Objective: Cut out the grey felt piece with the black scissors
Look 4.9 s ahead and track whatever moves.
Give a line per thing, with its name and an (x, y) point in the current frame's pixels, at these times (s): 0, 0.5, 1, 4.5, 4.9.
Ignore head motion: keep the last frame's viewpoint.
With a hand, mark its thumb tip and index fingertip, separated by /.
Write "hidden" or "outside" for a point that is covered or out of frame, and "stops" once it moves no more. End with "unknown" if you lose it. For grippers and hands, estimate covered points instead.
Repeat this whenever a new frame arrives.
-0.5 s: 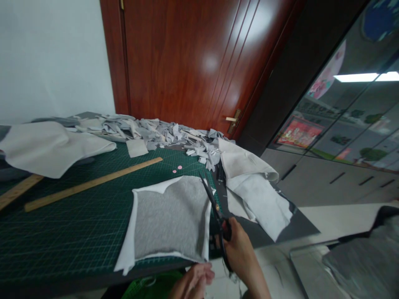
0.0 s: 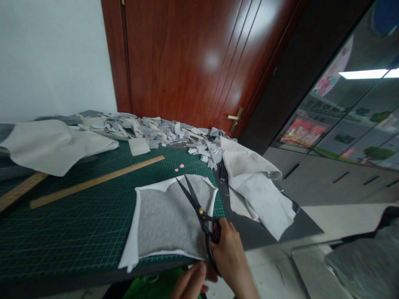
black scissors: (202, 213) (235, 212) (237, 212) (199, 176) (205, 177)
right hand: (213, 238)/(214, 233) (221, 242)/(227, 243) (218, 238)/(227, 241) (208, 192)/(215, 186) (217, 190)/(221, 184)

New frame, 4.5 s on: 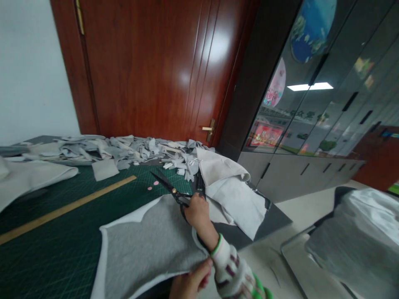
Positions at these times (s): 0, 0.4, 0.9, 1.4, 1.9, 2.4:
black scissors: (175, 193) (181, 193) (179, 196) (154, 159) (221, 209) (226, 231)
grey felt piece with white edges: (150, 245) (150, 249) (148, 253) (123, 230) (123, 239) (124, 237)
left hand: (213, 259)/(209, 272) (213, 262)/(209, 279) (212, 264)/(205, 286) (181, 225)/(178, 237) (186, 230)/(190, 236) (189, 230)/(191, 239)
right hand: (184, 208)/(192, 200) (194, 203)/(198, 197) (195, 204)/(194, 203) (150, 169)/(155, 173) (213, 227)/(219, 232) (210, 246)/(216, 250)

